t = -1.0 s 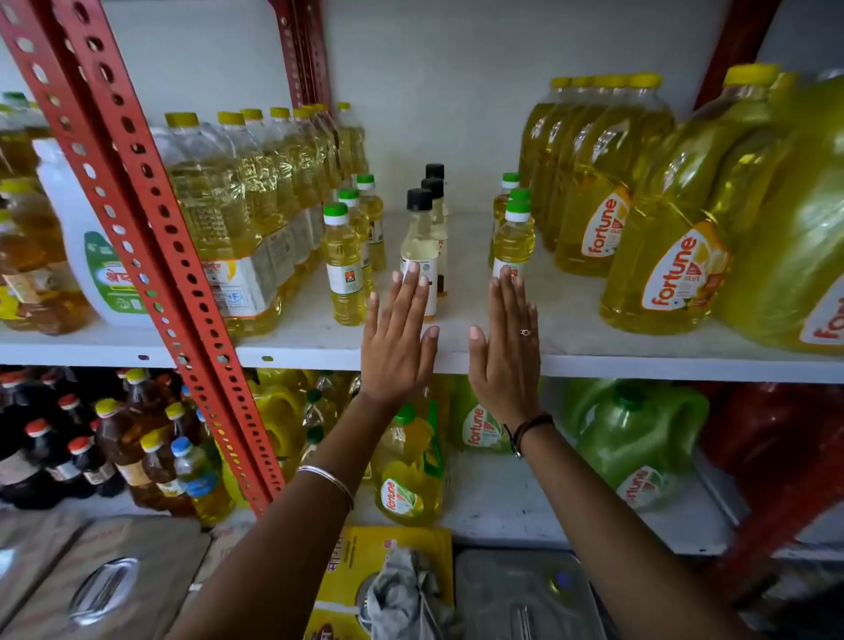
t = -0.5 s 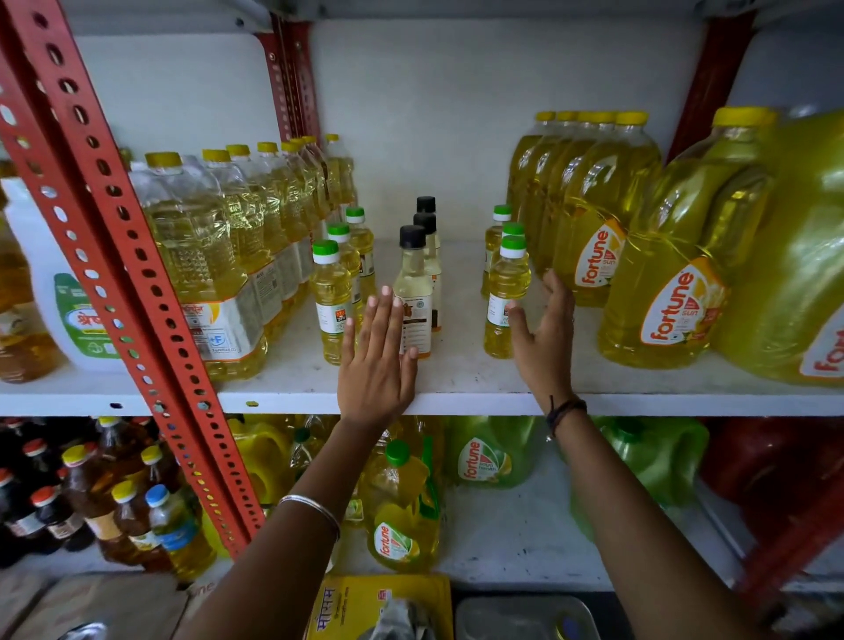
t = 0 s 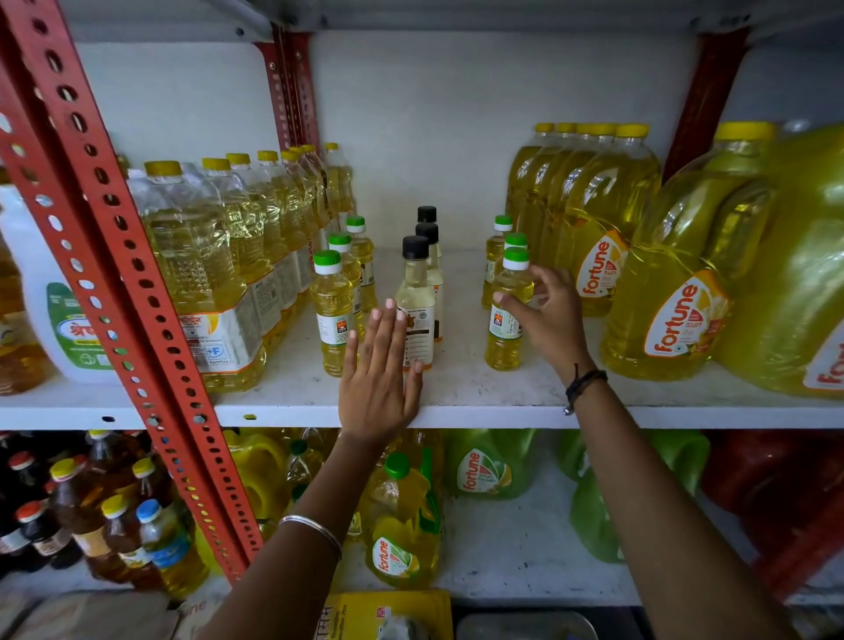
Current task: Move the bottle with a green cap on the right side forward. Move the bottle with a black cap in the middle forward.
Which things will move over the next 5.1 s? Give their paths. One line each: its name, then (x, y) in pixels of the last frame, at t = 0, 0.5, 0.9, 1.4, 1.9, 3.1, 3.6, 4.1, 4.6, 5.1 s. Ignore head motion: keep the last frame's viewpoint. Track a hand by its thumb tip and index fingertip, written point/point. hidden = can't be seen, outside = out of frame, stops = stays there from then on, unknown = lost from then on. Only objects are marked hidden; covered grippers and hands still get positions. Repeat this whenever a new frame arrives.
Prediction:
small oil bottle with green cap: (509, 310) (509, 311) (512, 312) (537, 334) (534, 339) (540, 330) stops
small pale bottle with black cap: (417, 303) (417, 303) (417, 303) (417, 303) (417, 303) (416, 308) (416, 311) (420, 310) (424, 328) (425, 329)
left hand: (413, 358)/(393, 307) (415, 357)/(395, 309) (417, 355)/(396, 309) (415, 359)/(397, 310) (415, 360)/(399, 311) (357, 361)/(337, 311) (359, 362)/(340, 313) stops
right hand: (498, 292)/(518, 268) (509, 275)/(524, 252) (510, 272)/(520, 247) (537, 285)/(546, 253) (534, 294)/(546, 263) (410, 276)/(424, 257) (407, 271)/(425, 255) (407, 276)/(422, 270) (413, 290)/(424, 278) (414, 289)/(424, 276)

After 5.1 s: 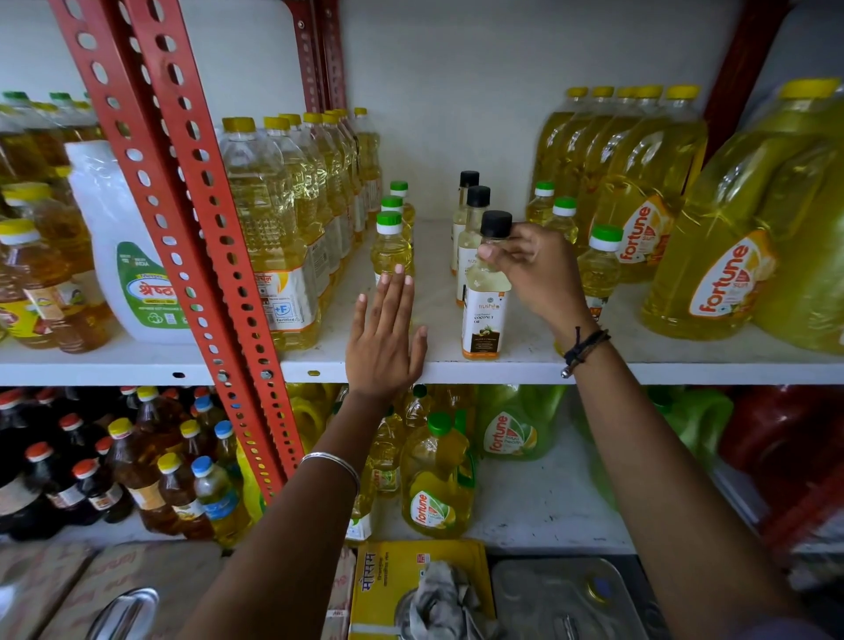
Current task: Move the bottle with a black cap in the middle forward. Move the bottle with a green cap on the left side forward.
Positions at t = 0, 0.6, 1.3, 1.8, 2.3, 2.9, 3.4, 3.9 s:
small oil bottle with green cap: (390, 259) (390, 259) (390, 259) (383, 280) (380, 280) (379, 285) (378, 294) (375, 296)
left hand: (420, 321)/(403, 276) (406, 321)/(392, 274) (319, 312)/(300, 264) stops
right hand: (481, 248)/(488, 235) (491, 240)/(517, 220) (385, 237)/(400, 212) (362, 234)/(390, 213) (363, 238)/(386, 220) (366, 236)/(378, 225) (365, 243)/(374, 232) (364, 245)/(382, 236)

